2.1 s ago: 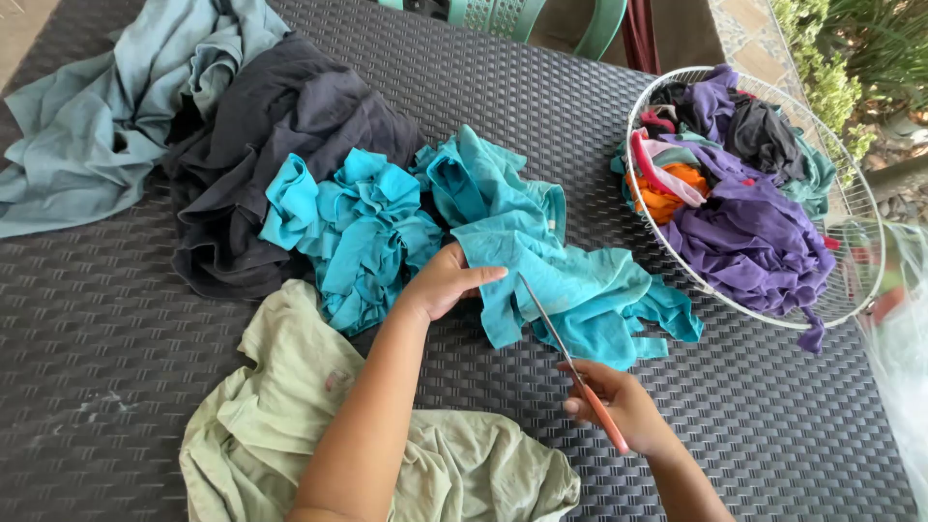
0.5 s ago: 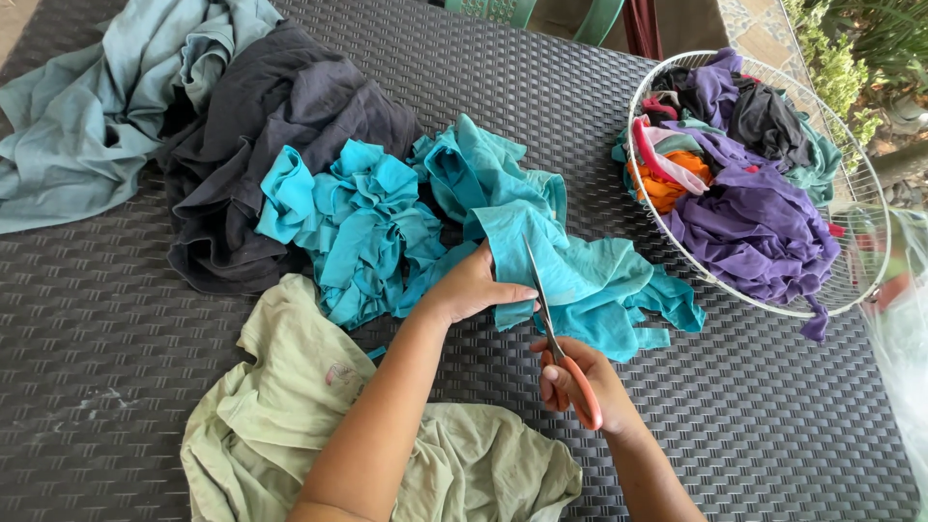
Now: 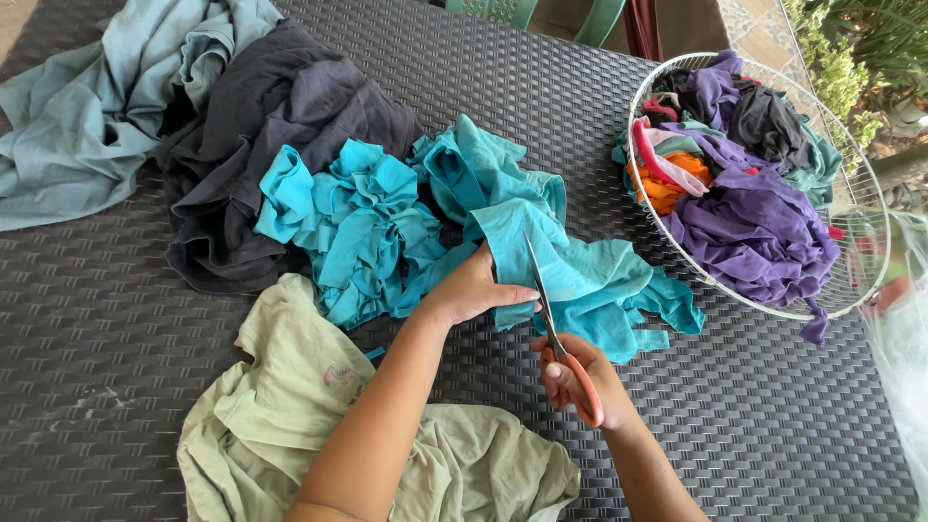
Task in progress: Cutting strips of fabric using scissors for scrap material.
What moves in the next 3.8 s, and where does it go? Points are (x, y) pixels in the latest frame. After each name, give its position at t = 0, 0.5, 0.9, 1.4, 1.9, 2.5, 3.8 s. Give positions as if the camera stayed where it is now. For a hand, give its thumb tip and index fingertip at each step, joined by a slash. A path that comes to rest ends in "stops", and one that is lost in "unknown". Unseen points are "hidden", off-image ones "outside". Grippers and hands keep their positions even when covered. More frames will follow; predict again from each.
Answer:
left hand: (531, 296)/(530, 228) (533, 304)/(529, 235) (520, 278)/(518, 223) (529, 292)/(527, 222) (529, 296)/(530, 225) (522, 272)/(527, 244) (526, 296)/(532, 246)
right hand: (549, 365)/(535, 351) (550, 366)/(541, 353) (551, 382)/(541, 365) (561, 372)/(536, 351) (559, 371)/(542, 353) (562, 387)/(549, 369) (561, 377)/(547, 360)

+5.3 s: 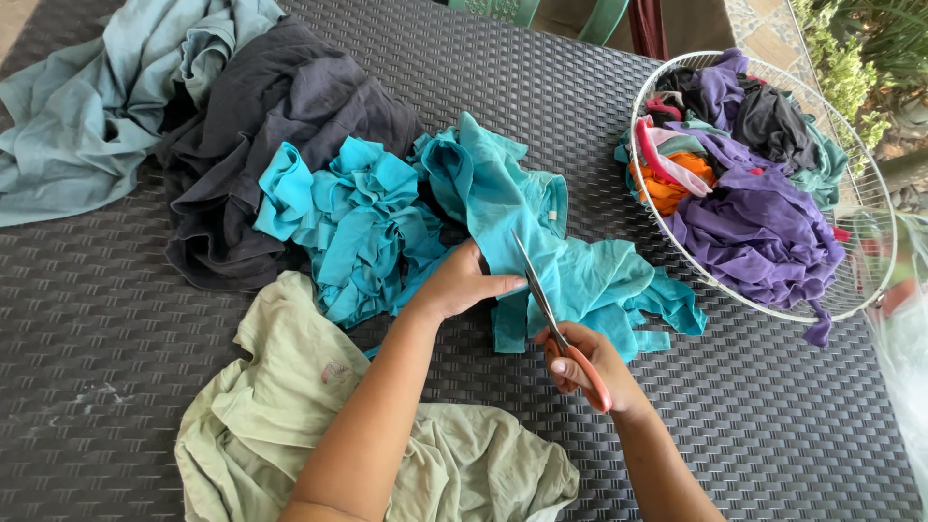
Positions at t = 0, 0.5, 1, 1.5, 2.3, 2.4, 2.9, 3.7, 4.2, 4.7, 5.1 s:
orange-handled scissors: (558, 336) (555, 336) (555, 335) (562, 347) (568, 352) (592, 381) (560, 187) (651, 149) (559, 319) (560, 349) (552, 343)
turquoise shirt being cut: (551, 261) (550, 260) (552, 261) (549, 260) (543, 263) (541, 264) (524, 262) (547, 239) (548, 253) stops
left hand: (519, 283)/(521, 236) (520, 286)/(522, 236) (523, 283)/(523, 239) (504, 259)/(503, 226) (476, 242)/(478, 214) (460, 227)/(458, 200) (432, 205)/(470, 207) (461, 216)/(489, 215) (485, 246)/(488, 222) (486, 247)/(494, 237) (499, 260)/(499, 225)
right hand: (552, 363)/(538, 341) (545, 361)/(538, 344) (542, 361)/(539, 347) (549, 371)/(548, 359) (562, 388)/(558, 361) (591, 422)/(577, 381) (535, 210)/(553, 186) (637, 171)/(653, 154) (556, 342)/(543, 329) (566, 370)/(543, 358) (554, 369)/(534, 357)

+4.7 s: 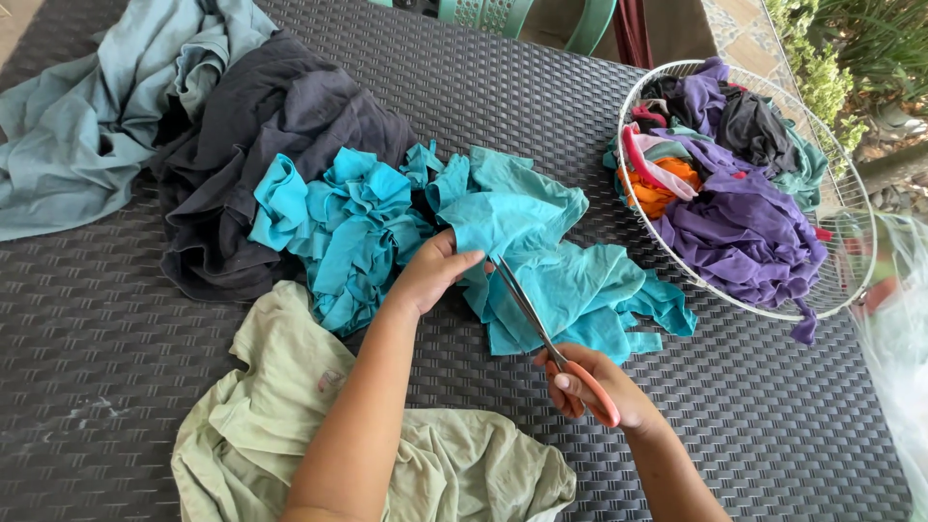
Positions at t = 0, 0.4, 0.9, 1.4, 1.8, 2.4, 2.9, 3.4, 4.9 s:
orange-handled scissors: (555, 355) (547, 350) (539, 334) (540, 331) (542, 329) (538, 335) (538, 331) (540, 329) (540, 338)
left hand: (480, 255)/(488, 245) (493, 268)/(492, 233) (503, 277)/(501, 231) (510, 284)/(509, 234) (511, 286)/(513, 242) (505, 281)/(501, 226) (508, 290)/(505, 227) (514, 292)/(509, 227) (512, 293)/(512, 240)
right hand: (561, 376)/(538, 364) (550, 375)/(529, 363) (537, 358)/(519, 344) (545, 354)/(519, 337) (541, 356)/(526, 340) (542, 362)/(517, 343) (545, 359)/(517, 340) (546, 355)/(522, 339) (546, 366)/(520, 347)

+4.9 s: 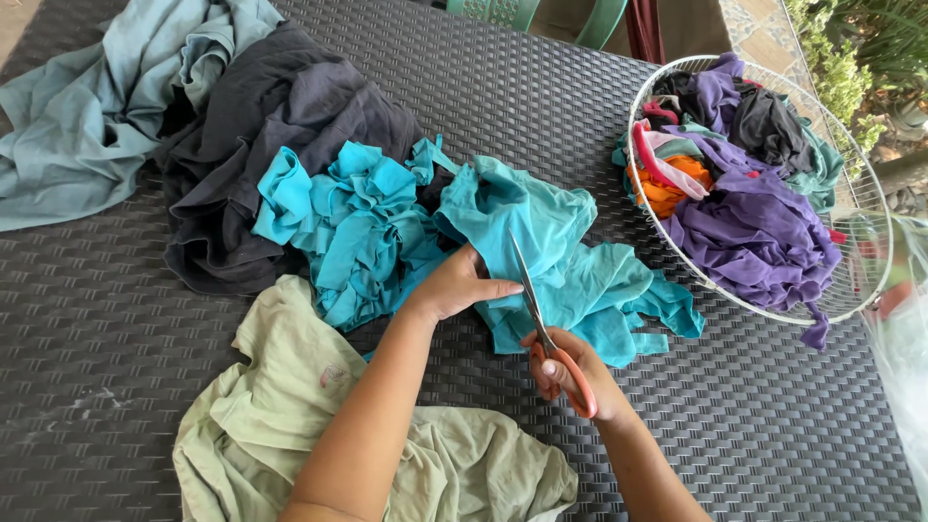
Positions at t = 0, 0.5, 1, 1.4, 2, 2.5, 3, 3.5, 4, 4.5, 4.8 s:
orange-handled scissors: (544, 336) (548, 340) (546, 345) (540, 332) (543, 329) (543, 341) (543, 346) (541, 339) (539, 333) (559, 342) (627, 224)
turquoise shirt being cut: (554, 264) (552, 264) (553, 265) (553, 265) (553, 265) (552, 265) (552, 268) (554, 263) (556, 264) (544, 263) (531, 258)
left hand: (516, 291)/(517, 238) (514, 299)/(518, 240) (502, 269)/(505, 230) (509, 287)/(507, 237) (511, 294)/(512, 245) (497, 250)/(499, 233) (496, 256)/(501, 231) (500, 270)/(503, 229) (510, 283)/(514, 238) (431, 211)/(441, 216) (429, 213)/(483, 192)
right hand: (550, 365)/(523, 345) (544, 368)/(534, 353) (542, 372)/(531, 359) (547, 357)/(523, 341) (547, 354)/(528, 341) (536, 364)/(528, 353) (535, 371)/(527, 358) (543, 366)/(523, 348) (535, 358)/(518, 340) (541, 384)/(537, 344) (591, 247)/(603, 229)

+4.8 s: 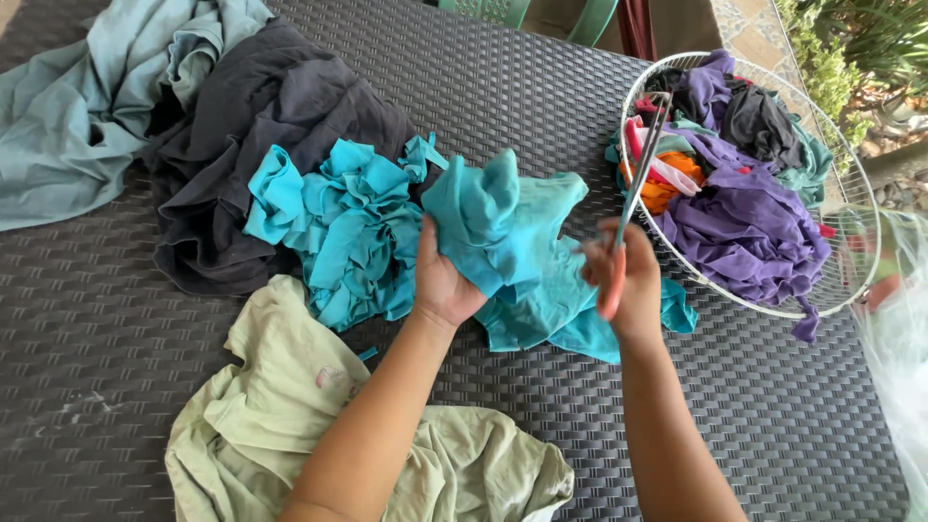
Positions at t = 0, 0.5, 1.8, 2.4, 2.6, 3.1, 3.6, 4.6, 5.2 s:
orange-handled scissors: (624, 225) (547, 230) (526, 344) (527, 325) (520, 315) (521, 311) (528, 313) (548, 283) (558, 269)
turquoise shirt being cut: (529, 258) (539, 285) (550, 273) (553, 276) (554, 276) (556, 276) (558, 276) (559, 270) (539, 260)
left hand: (427, 214)/(481, 193) (462, 222)/(502, 221) (460, 218)/(492, 210) (479, 236)/(509, 231) (487, 249)/(510, 242) (486, 260)/(510, 248) (494, 272)/(498, 275) (509, 294)/(518, 300) (514, 288)/(522, 302)
right hand: (589, 247)/(600, 230) (554, 250)/(551, 226) (525, 379)/(513, 353) (526, 352)/(506, 331) (515, 342)/(496, 321) (521, 339)/(500, 314) (524, 336)/(505, 321) (548, 306)/(525, 297) (554, 288)/(535, 281)

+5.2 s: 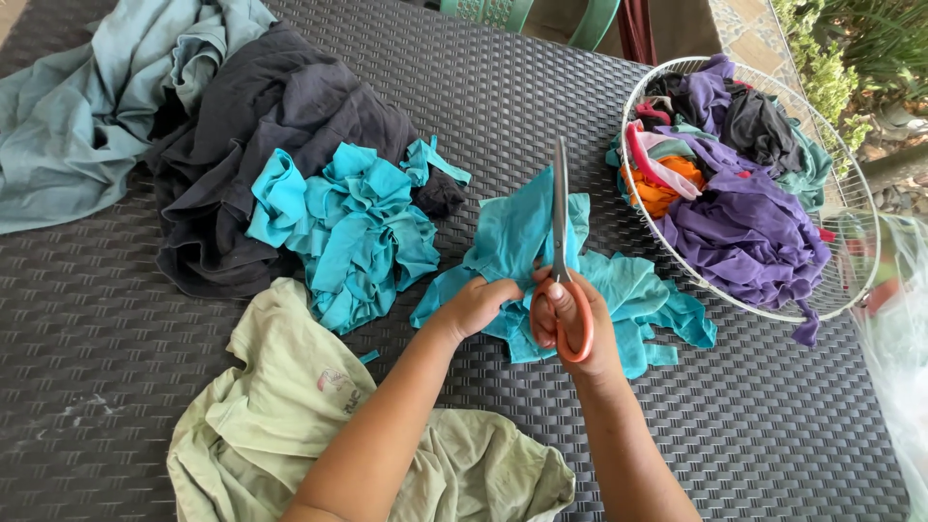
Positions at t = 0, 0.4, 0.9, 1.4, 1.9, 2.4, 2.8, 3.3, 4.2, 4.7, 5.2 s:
orange-handled scissors: (560, 267) (585, 248) (589, 263) (626, 231) (594, 253) (517, 337) (515, 336) (504, 319) stops
left hand: (515, 286)/(523, 300) (492, 237)/(544, 224) (512, 246)/(521, 242) (523, 265)/(536, 248) (468, 217)/(490, 221) (442, 202)/(493, 198) (434, 199)/(485, 190) (447, 203)/(500, 194) (432, 203)/(487, 193) (440, 205)/(489, 195) (460, 219)/(487, 211)
right hand: (556, 286)/(536, 278) (550, 281)/(553, 258) (543, 297)/(565, 267) (575, 252)/(600, 230) (566, 279)/(579, 248) (508, 378)/(504, 344) (504, 375)/(502, 348) (492, 349)/(487, 333) (481, 348)/(478, 328) (481, 341)/(479, 319) (481, 348)/(483, 327)

